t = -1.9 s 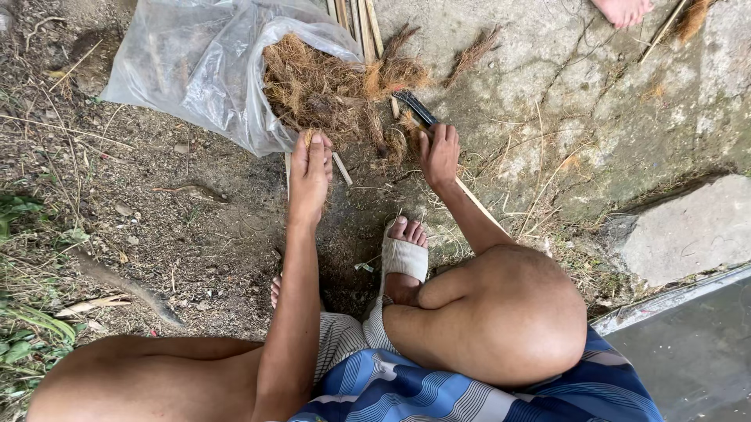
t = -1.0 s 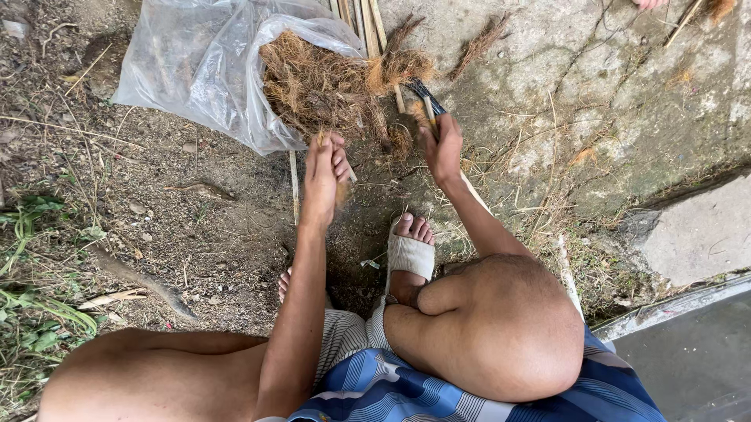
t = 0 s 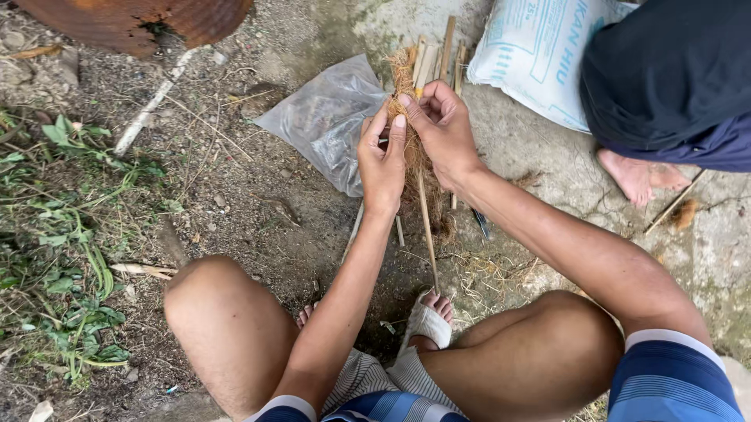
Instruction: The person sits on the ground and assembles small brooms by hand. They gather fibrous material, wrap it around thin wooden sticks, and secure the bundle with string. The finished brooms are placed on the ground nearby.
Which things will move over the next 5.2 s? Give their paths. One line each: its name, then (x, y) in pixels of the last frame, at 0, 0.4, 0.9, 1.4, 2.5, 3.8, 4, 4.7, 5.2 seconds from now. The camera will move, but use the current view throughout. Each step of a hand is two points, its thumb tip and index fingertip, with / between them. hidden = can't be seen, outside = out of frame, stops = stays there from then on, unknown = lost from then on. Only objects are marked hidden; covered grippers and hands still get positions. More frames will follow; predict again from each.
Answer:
long wooden stick with fiber head: (420, 188) (376, 195) (368, 195) (367, 183) (352, 203) (393, 231) (415, 219) (406, 230) (375, 238)
short stick wound with yellow string: (421, 82) (393, 105) (388, 127) (381, 135) (356, 144) (430, 156) (448, 135) (421, 167) (419, 166)
small bunch of brown coconut fiber: (400, 103) (375, 118) (373, 132) (366, 130) (341, 142) (456, 190) (468, 185) (434, 145) (428, 176)
left hand: (400, 118)/(393, 96) (377, 137)/(365, 115) (372, 156)/(361, 133) (364, 155)/(352, 128) (350, 162)/(351, 145) (435, 212)/(438, 195) (450, 207)/(454, 183) (427, 179)/(431, 169) (423, 188)/(418, 172)
right hand: (403, 102)/(411, 105) (377, 122)/(386, 126) (376, 149)/(379, 146) (366, 149)/(365, 144) (352, 157)/(358, 153) (429, 169)/(446, 173) (443, 146)/(440, 158) (425, 161)/(435, 157) (423, 188)/(432, 160)

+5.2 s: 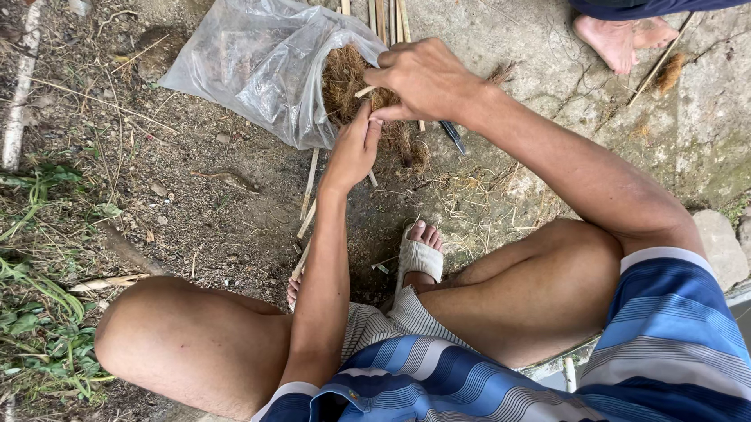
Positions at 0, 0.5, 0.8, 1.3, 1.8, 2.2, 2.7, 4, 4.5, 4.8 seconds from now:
long wooden stick with fiber head: (337, 193) (350, 184) (348, 179) (356, 182) (408, 184) (447, 158) (463, 156) (369, 138) (373, 127) (401, 129)
short stick wound with yellow string: (367, 90) (367, 57) (376, 51) (380, 51) (407, 62) (484, 53) (502, 64) (336, 51) (355, 8) (416, 5)
small bunch of brown coconut fiber: (383, 101) (375, 99) (379, 98) (380, 102) (407, 132) (459, 118) (477, 122) (354, 120) (356, 97) (393, 89)
fluffy tuft of golden coconut fiber: hidden hidden hidden hidden hidden (413, 90) (411, 85) (302, 92) (310, 91) (321, 100)
left hand: (379, 118)/(370, 97) (377, 110)/(369, 95) (380, 107)/(373, 94) (382, 111)/(373, 94) (389, 112)/(404, 98) (419, 118)/(421, 87) (422, 103)/(418, 80) (295, 79)/(294, 81) (285, 92)/(293, 97) (305, 97)/(308, 92)
right hand: (378, 119)/(382, 78) (374, 88)/(390, 47) (374, 83)/(380, 40) (376, 93)/(393, 55) (407, 97)/(418, 86) (472, 87)/(488, 89) (487, 94)/(503, 95) (343, 96)/(355, 78) (349, 52)/(359, 27) (392, 41)/outside

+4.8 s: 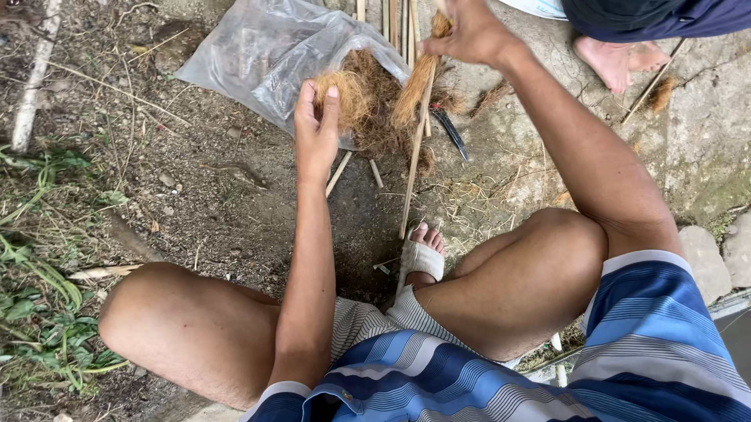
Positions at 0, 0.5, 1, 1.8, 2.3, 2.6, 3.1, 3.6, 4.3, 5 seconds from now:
long wooden stick with fiber head: (420, 127) (401, 157) (400, 158) (396, 160) (421, 125) (412, 178) (401, 203) (400, 214) (396, 225) (406, 218)
short stick wound with yellow string: (442, 8) (395, 47) (395, 48) (386, 53) (453, 6) (462, 79) (458, 147) (455, 168) (455, 173) (457, 181)
small bunch of brown coconut fiber: (414, 88) (398, 99) (395, 99) (394, 104) (423, 83) (422, 138) (437, 156) (437, 168) (440, 175) (439, 181)
fluffy tuft of golden coconut fiber: (341, 97) (412, 128) (407, 124) (392, 117) (375, 113) (367, 140) (355, 183) stops
left hand: (334, 88)/(335, 85) (424, 131)/(413, 127) (414, 125)/(406, 125) (399, 117)/(385, 109) (363, 118)/(371, 110) (372, 113)/(356, 95) (451, 152)/(449, 155) (454, 155)/(445, 164) (449, 169)/(441, 155) (343, 174)/(346, 173)
right hand: (417, 42)/(429, 2) (396, 86)/(409, 82) (393, 84)/(406, 78) (383, 93)/(398, 83) (435, 47)/(449, 48) (445, 107)/(465, 109) (458, 132)/(461, 138) (478, 133)/(475, 137) (473, 153)/(481, 150) (382, 178)/(381, 165)

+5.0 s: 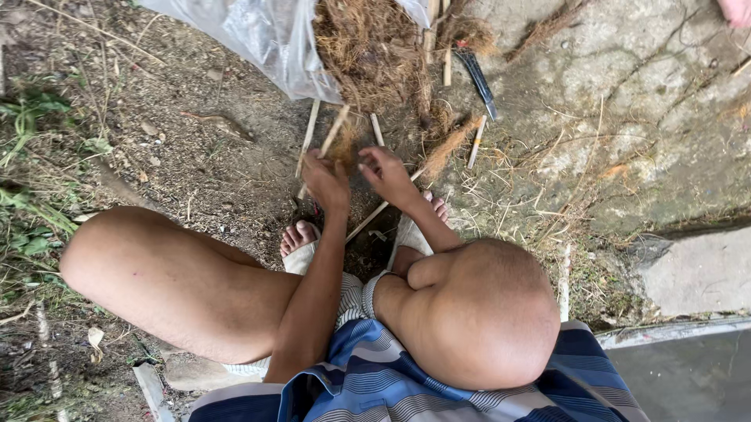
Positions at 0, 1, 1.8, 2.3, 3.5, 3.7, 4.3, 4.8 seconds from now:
fluffy tuft of golden coconut fiber: (341, 149) (351, 145) (378, 141) (387, 138) (292, 24) (288, 3) outside outside
left hand: (311, 145)/(319, 140) (343, 160)/(343, 157) (363, 139)/(357, 136) (384, 145)/(382, 141) (264, 42)/(253, 21) (262, 34)/(253, 19) (313, 33)/(315, 31) (341, 45)/(342, 42)
right hand: (349, 158)/(349, 141) (331, 119)/(334, 126) (375, 157)/(375, 161) (393, 144)/(389, 146) (253, 10)/(254, 5) (268, 2)/outside outside outside

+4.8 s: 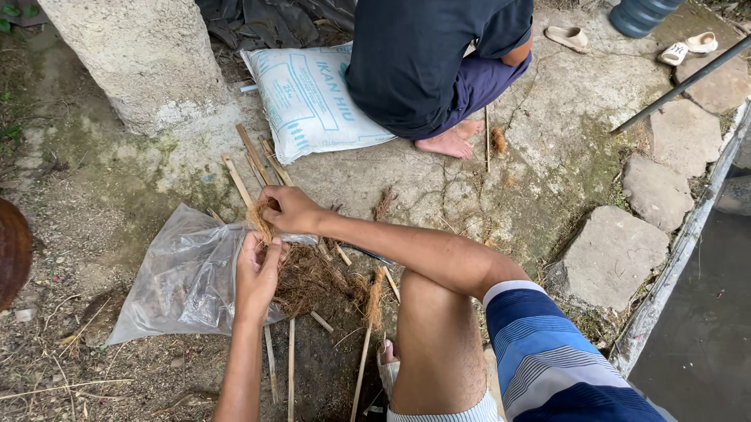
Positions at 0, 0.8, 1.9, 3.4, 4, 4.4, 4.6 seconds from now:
fluffy tuft of golden coconut fiber: (261, 218) (266, 241) (268, 284) (273, 242) (273, 237) stops
left hand: (277, 239)/(277, 239) (231, 238)/(237, 223) (227, 250)/(244, 257) (271, 249)/(276, 241) (274, 244)/(266, 248) (273, 242)/(272, 244) (274, 242)/(273, 247)
right hand: (261, 215)/(264, 208) (252, 244)/(250, 230) (237, 218)/(231, 205) (280, 242)/(279, 235) (280, 236)/(281, 235) (280, 235)/(281, 234) (284, 234)/(288, 232)

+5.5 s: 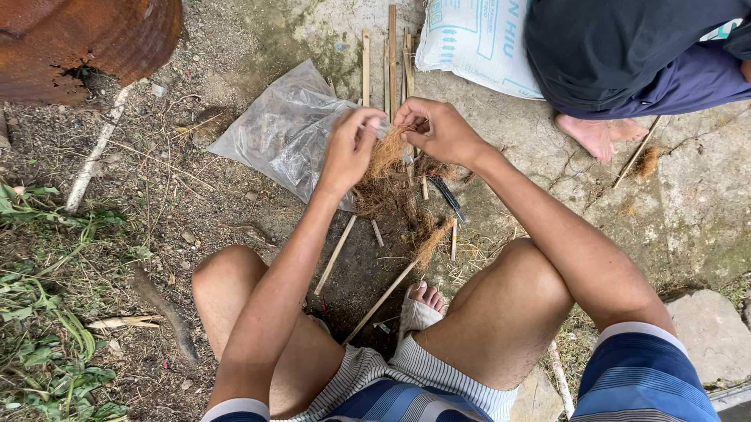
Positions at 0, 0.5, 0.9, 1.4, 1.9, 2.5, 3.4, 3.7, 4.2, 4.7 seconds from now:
fluffy tuft of golden coconut fiber: (386, 150) (382, 144) (384, 157) (375, 138) (379, 138) (383, 143) (369, 129) (360, 129) (364, 130) (366, 130)
left hand: (373, 130)/(379, 119) (371, 124)/(374, 124) (375, 124)/(382, 128) (367, 116)/(372, 119) (376, 128)/(379, 119) (378, 128)/(373, 122) (359, 121)/(356, 113) (354, 121)/(354, 114) (371, 126)/(367, 112) (371, 125)/(361, 109)
right hand: (400, 139)/(399, 129) (390, 147)/(386, 127) (390, 147)/(388, 145) (390, 151)/(387, 147) (385, 138)/(393, 139) (392, 127)/(397, 125) (402, 109)/(397, 101) (381, 131)/(380, 131) stops

